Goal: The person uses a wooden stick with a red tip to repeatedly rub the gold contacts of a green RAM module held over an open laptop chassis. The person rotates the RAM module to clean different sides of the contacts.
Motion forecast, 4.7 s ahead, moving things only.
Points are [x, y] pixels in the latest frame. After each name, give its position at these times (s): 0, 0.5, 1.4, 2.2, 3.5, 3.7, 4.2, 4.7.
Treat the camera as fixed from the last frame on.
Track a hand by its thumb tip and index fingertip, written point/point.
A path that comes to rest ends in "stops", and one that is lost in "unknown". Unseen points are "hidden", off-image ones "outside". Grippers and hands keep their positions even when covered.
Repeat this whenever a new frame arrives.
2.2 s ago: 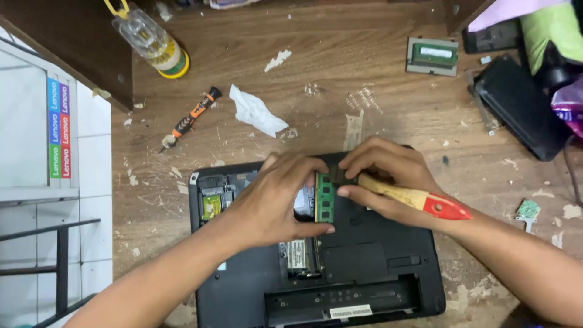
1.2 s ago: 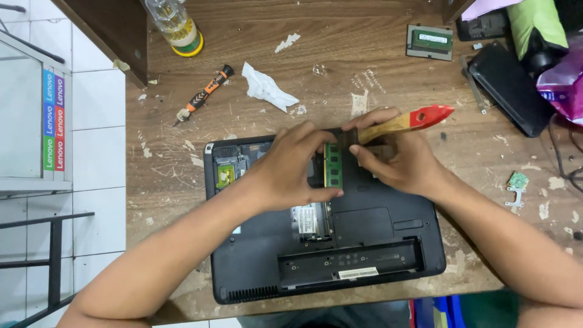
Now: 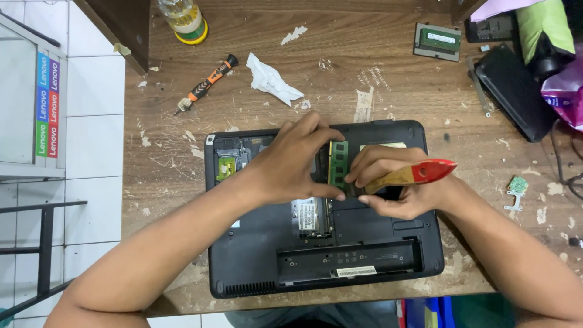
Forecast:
wooden brush with red-tipped handle: [404, 176] [405, 157] [409, 141] [409, 168] [410, 145] [409, 145] [409, 173] [409, 148]
right hand: [358, 195]/[358, 189] [354, 173]/[358, 165] [355, 153]/[360, 143] [355, 192]/[357, 185] [356, 151]/[354, 142] [356, 150]/[355, 139] [354, 187]/[352, 183] [354, 155]/[354, 143]

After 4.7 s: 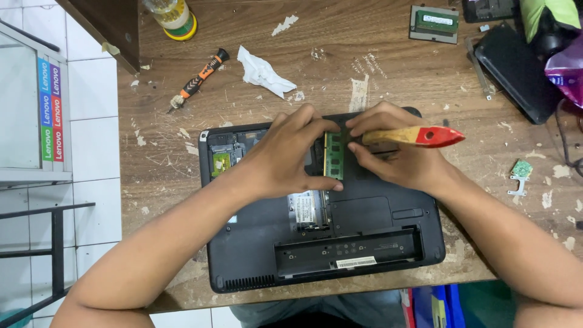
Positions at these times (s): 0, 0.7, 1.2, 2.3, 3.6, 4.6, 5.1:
wooden brush with red-tipped handle: [404, 136] [412, 129] [405, 165] [406, 171] [385, 158] [391, 189] [389, 159]
right hand: [347, 145]/[347, 133] [355, 135]/[354, 126] [349, 179]/[348, 176] [346, 175]/[347, 172] [347, 166]/[344, 163] [340, 185]/[337, 188] [345, 155]/[344, 158]

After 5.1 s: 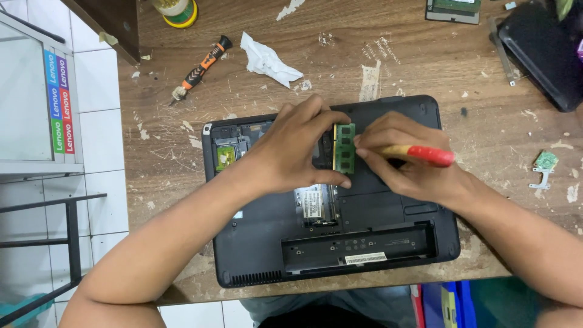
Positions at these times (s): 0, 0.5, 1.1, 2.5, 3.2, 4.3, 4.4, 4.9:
green RAM module: [344, 149] [344, 148] [345, 148] [346, 154] [349, 168] [349, 160] stops
wooden brush with red-tipped handle: [403, 151] [417, 149] [412, 140] [442, 129] [433, 149] [441, 131] [441, 131] [450, 135]
left hand: [346, 186]/[344, 120] [347, 184]/[344, 120] [345, 182]/[343, 120] [349, 191]/[347, 127] [351, 203]/[359, 143] [348, 198]/[365, 111] [349, 197]/[364, 105] [349, 197]/[363, 101]
right hand: [355, 147]/[354, 151] [354, 158]/[353, 160] [359, 151]/[353, 152] [365, 137]/[365, 129] [361, 158]/[364, 149] [370, 146]/[371, 133] [370, 145]/[372, 133] [373, 140]/[379, 128]

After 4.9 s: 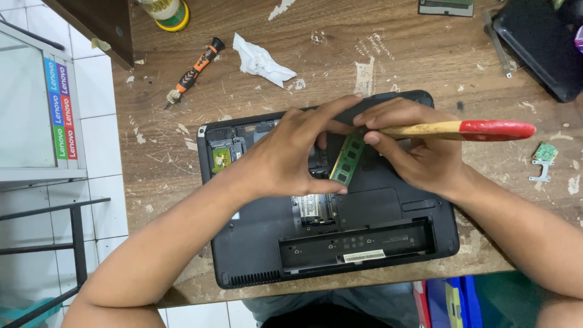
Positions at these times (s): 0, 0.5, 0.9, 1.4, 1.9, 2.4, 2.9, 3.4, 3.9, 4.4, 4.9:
wooden brush with red-tipped handle: [444, 130] [416, 145] [412, 149] [411, 148] [405, 135] [415, 125] [402, 123] [405, 157] [402, 158] [403, 137] [420, 139]
right hand: [366, 138]/[372, 125] [353, 153]/[354, 140] [351, 147]/[354, 142] [352, 157]/[351, 149] [358, 142]/[361, 139] [361, 135]/[364, 132] [360, 134]/[372, 148] [351, 176]/[353, 173] [349, 177]/[352, 174] [352, 155]/[355, 152] [352, 163]/[354, 152]

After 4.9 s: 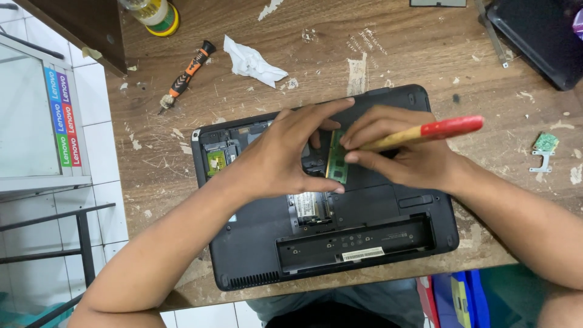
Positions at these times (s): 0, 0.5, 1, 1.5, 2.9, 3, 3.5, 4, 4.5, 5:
wooden brush with red-tipped handle: [412, 135] [397, 136] [389, 132] [405, 143] [390, 124] [404, 141] [389, 138] [389, 138] [406, 134] [435, 117]
right hand: [345, 162]/[346, 150] [351, 147]/[346, 143] [352, 142]/[351, 145] [349, 149]/[345, 135] [355, 133]/[357, 138] [351, 152]/[346, 140] [350, 148]/[349, 150] [352, 152]/[353, 153] [357, 151]/[349, 144] [369, 133]/[365, 126]

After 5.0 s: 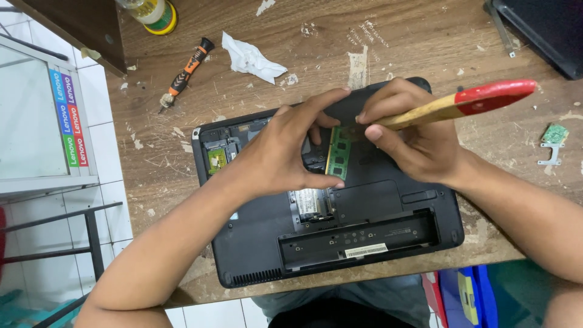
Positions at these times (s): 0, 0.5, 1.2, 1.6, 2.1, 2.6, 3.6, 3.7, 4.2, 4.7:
wooden brush with red-tipped handle: [437, 109] [396, 113] [392, 113] [402, 121] [396, 174] [395, 174] [412, 164] [400, 168] [427, 182] [396, 180]
right hand: [370, 128]/[365, 120] [350, 146]/[348, 145] [349, 143]/[350, 143] [351, 148]/[346, 145] [342, 167]/[349, 163] [345, 149]/[349, 145] [352, 155]/[351, 143] [344, 158]/[347, 148] [355, 178]/[351, 162] [346, 164]/[353, 158]

